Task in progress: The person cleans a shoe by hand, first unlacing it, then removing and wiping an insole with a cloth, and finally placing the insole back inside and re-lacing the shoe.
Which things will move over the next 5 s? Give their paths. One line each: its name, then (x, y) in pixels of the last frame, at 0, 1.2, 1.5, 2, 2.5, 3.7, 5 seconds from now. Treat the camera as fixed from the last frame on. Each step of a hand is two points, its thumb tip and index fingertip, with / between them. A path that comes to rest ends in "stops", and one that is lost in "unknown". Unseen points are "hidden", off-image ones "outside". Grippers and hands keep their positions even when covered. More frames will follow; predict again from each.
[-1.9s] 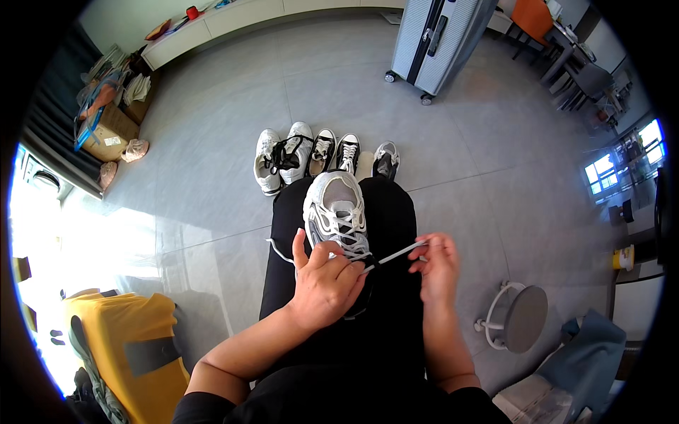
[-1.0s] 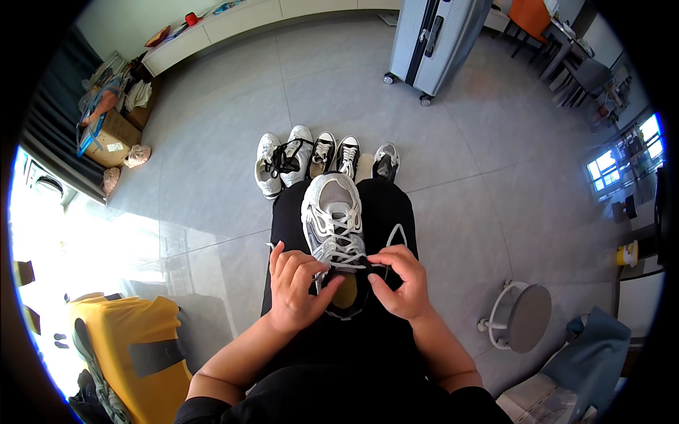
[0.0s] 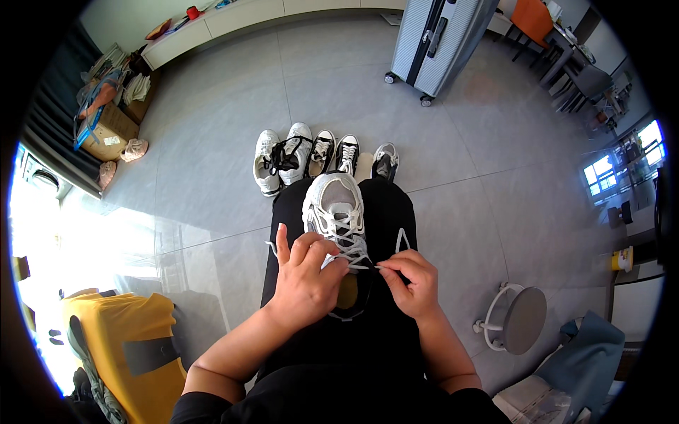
white and grey laced sneaker: (338, 240) (337, 242) (337, 243) (337, 239) (350, 245) stops
light grey shoelace: (354, 260) (343, 255) (344, 254) (343, 250) (347, 265) (307, 172) (351, 284)
left hand: (337, 271)/(342, 264) (321, 278)/(318, 277) (321, 278)/(318, 277) (330, 280)/(323, 269) (332, 291)/(322, 277) (312, 112)/(305, 134) (328, 264)/(331, 258)
right hand: (383, 268)/(384, 264) (364, 271)/(361, 248) (361, 271)/(362, 255) (355, 269)/(354, 266) (357, 284)/(357, 281) (328, 82)/(303, 82) (356, 309)/(348, 303)

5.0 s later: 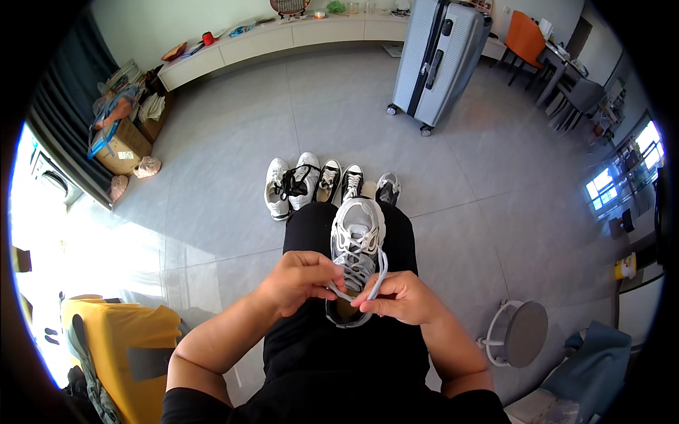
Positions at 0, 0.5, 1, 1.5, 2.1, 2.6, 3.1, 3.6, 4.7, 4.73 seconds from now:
light grey shoelace: (356, 286) (369, 281) (365, 259) (358, 261) (352, 276) (354, 273) (356, 267) (359, 266) (370, 275) (370, 275)
left hand: (337, 268)/(339, 265) (343, 290)/(354, 284) (344, 289)/(362, 278) (339, 281)/(350, 274) (340, 288)/(343, 286) (348, 279)/(351, 280) (348, 274)/(350, 275) (352, 282)/(369, 264) (352, 284)/(354, 277) (351, 282)/(353, 276)
right hand: (361, 307)/(354, 302) (382, 283)/(376, 281) (366, 258)/(364, 253) (361, 264)/(363, 259) (354, 293)/(356, 290) (360, 285)/(361, 275) (365, 283)/(362, 274) (370, 279)/(372, 277) (387, 276)/(389, 277) (386, 277)/(388, 278)

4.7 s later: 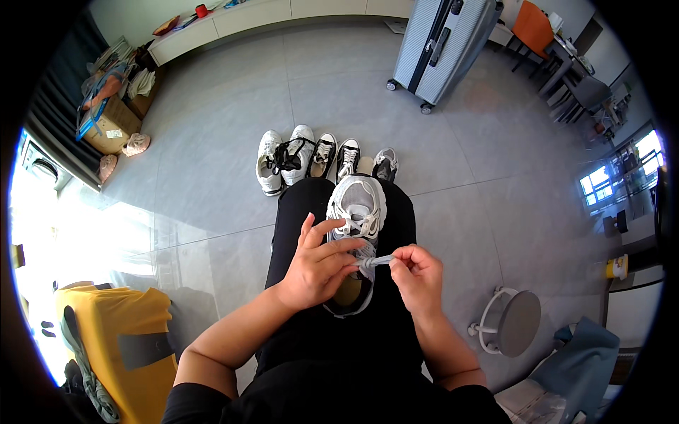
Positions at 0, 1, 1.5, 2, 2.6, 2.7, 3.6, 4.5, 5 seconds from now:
white and grey laced sneaker: (354, 242) (354, 242) (353, 241) (353, 242) (354, 241) (355, 241) (356, 243) (347, 197) (319, 213)
light grey shoelace: (370, 261) (349, 276) (337, 271) (342, 272) (345, 276) (346, 276) (352, 264) (347, 203) (320, 214)
left hand: (350, 268)/(352, 261) (334, 280)/(343, 263) (335, 284)/(324, 272) (322, 286)/(325, 274) (338, 302)/(339, 288) (338, 305)/(338, 289) (338, 276)/(328, 252) (339, 228)/(338, 223) (329, 235)/(329, 234)
right hand: (388, 263)/(390, 264) (350, 298)/(348, 290) (348, 278)/(349, 261) (354, 298)/(365, 294) (356, 304)/(368, 297) (357, 299)/(368, 295) (361, 292)/(379, 255) (353, 227)/(363, 207) (328, 239)/(333, 224)

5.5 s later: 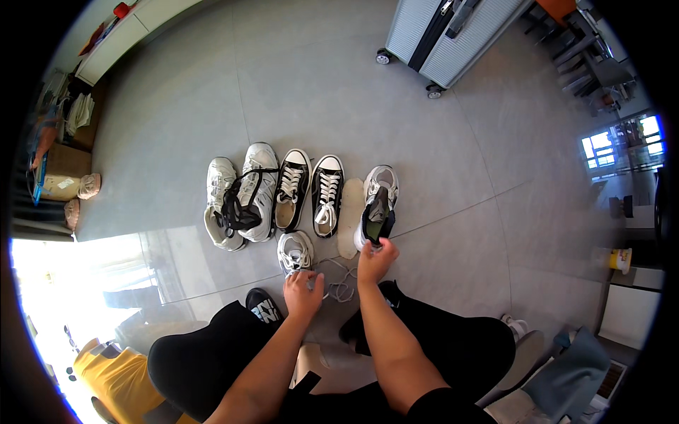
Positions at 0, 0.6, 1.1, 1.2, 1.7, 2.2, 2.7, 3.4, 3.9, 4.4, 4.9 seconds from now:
yellow and white insole: (349, 217) (353, 212) (352, 218) (349, 226) (358, 393) outside outside outside outside stops
left hand: (319, 277)/(314, 278) (326, 278)/(325, 279) (327, 267)/(326, 269) (326, 255)/(325, 253) (359, 339)/(361, 344) (373, 383)/(361, 381) (340, 384)/(337, 373) (316, 398)/(320, 387) (343, 404)/(335, 396) (304, 403)/(317, 398) (327, 406)/(321, 398)
right hand: (366, 243)/(375, 240) (346, 245)/(364, 246) (352, 246)/(358, 248) (346, 248)/(352, 249) (416, 321)/(412, 301) (373, 328)/(386, 333) (392, 360)/(379, 356) (348, 394)/(351, 387) (349, 412)/(351, 401) (365, 411)/(362, 405) (352, 405)/(351, 393)

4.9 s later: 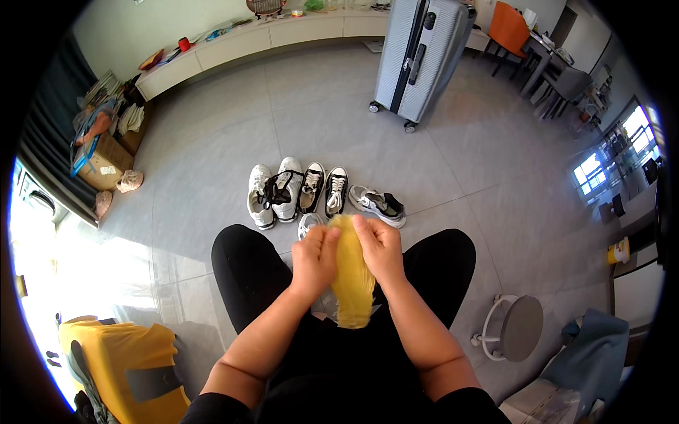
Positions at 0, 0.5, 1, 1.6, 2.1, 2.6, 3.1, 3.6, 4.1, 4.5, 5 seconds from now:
yellow and white insole: (351, 271) (350, 272) (358, 288) (344, 252) (355, 239) (327, 232) (326, 231) (326, 238) (336, 241) (338, 243) (328, 233)
left hand: (337, 228)/(332, 237) (345, 243)/(338, 247) (357, 263)/(347, 273) (336, 237)/(329, 249) (344, 247)/(339, 253) (321, 234)/(315, 237) (310, 225)/(312, 234) (295, 225)/(333, 223) (333, 245)/(341, 238) (345, 268)/(346, 243) (323, 233)/(326, 229)
right hand: (353, 221)/(353, 233) (359, 225)/(358, 230) (382, 203)/(382, 196) (355, 231)/(355, 241) (372, 218)/(370, 231) (342, 244)/(341, 256) (341, 255)/(343, 254) (353, 264)/(350, 260) (350, 256)/(348, 263) (346, 259)/(345, 271) (334, 273)/(334, 280)

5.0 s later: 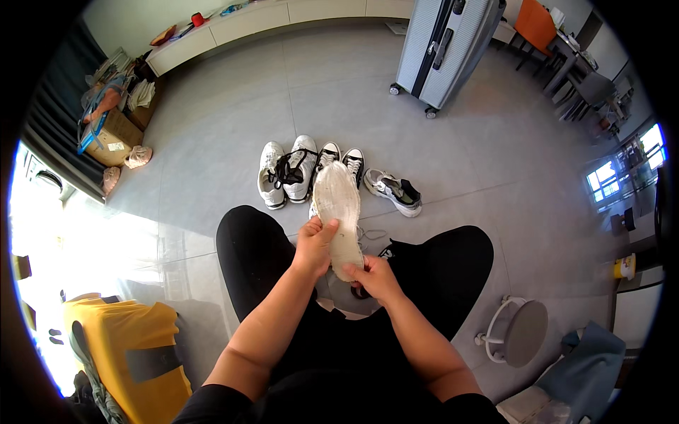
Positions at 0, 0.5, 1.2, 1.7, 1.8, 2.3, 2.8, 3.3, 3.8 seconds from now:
yellow and white insole: (341, 219) (345, 234) (352, 252) (383, 218) (388, 215) (379, 201) (331, 199) (429, 188) (351, 211)
white and grey unlaced sneaker: (393, 192) (393, 192) (393, 192) (393, 192) (393, 192) (388, 187) (345, 156) (333, 197) (326, 228)
left hand: (335, 220)/(339, 215) (343, 224)/(346, 215) (341, 200)/(342, 205) (352, 190)/(354, 197) (355, 198)/(356, 206) (351, 203)/(353, 212) (317, 154)/(342, 154) (294, 157)/(335, 159) (283, 190)/(278, 181)
right hand: (344, 263)/(344, 269) (346, 261)/(349, 270) (350, 239)/(345, 244) (382, 203)/(384, 206) (386, 211)/(392, 213) (383, 213)/(383, 211) (348, 216)/(342, 206) (423, 179)/(423, 173) (348, 218)/(346, 190)

